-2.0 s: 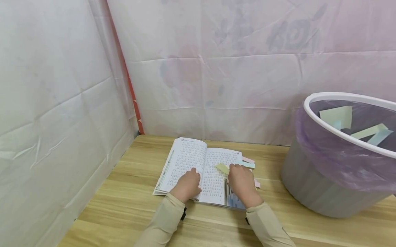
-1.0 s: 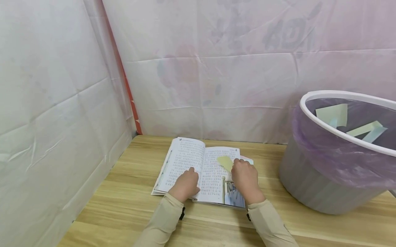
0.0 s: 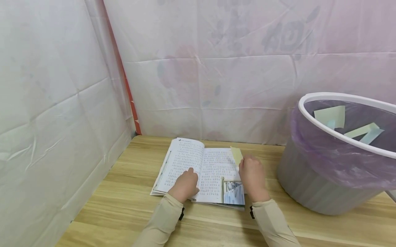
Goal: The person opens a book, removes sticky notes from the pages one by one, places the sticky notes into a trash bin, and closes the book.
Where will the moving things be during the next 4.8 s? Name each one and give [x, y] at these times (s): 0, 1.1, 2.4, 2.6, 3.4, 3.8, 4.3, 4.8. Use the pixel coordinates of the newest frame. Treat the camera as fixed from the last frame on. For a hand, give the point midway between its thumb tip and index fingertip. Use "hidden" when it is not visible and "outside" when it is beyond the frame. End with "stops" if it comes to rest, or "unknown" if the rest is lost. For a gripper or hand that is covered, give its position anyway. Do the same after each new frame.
yellow square sticky note: [237, 156] [332, 127] hidden hidden hidden hidden hidden hidden
light blue sticky tab: [245, 162] [245, 162] [245, 162] [245, 162] [239, 162] stops
right hand: [251, 164] [368, 145] [322, 142] [272, 149] [250, 166] [248, 165] stops

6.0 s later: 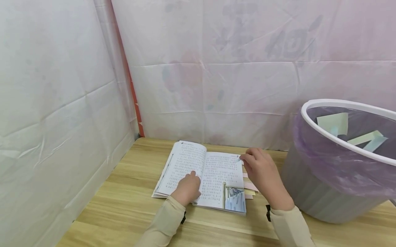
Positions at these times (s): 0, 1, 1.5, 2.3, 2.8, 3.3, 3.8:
light blue sticky tab: [237, 158] [369, 142] [365, 143] [354, 142] stops
right hand: [251, 162] [381, 147] [378, 148] [260, 164] [251, 183] [248, 177] unknown

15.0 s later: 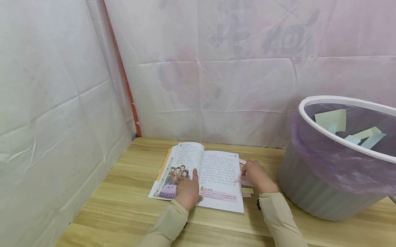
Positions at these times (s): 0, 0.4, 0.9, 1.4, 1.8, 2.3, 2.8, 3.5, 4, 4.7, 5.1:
pink sticky tab: [240, 178] [238, 170] [249, 143] [379, 137] [370, 136] [363, 140] hidden hidden hidden hidden hidden
right hand: [250, 180] [250, 172] [264, 145] [390, 141] [391, 144] [390, 144] unknown

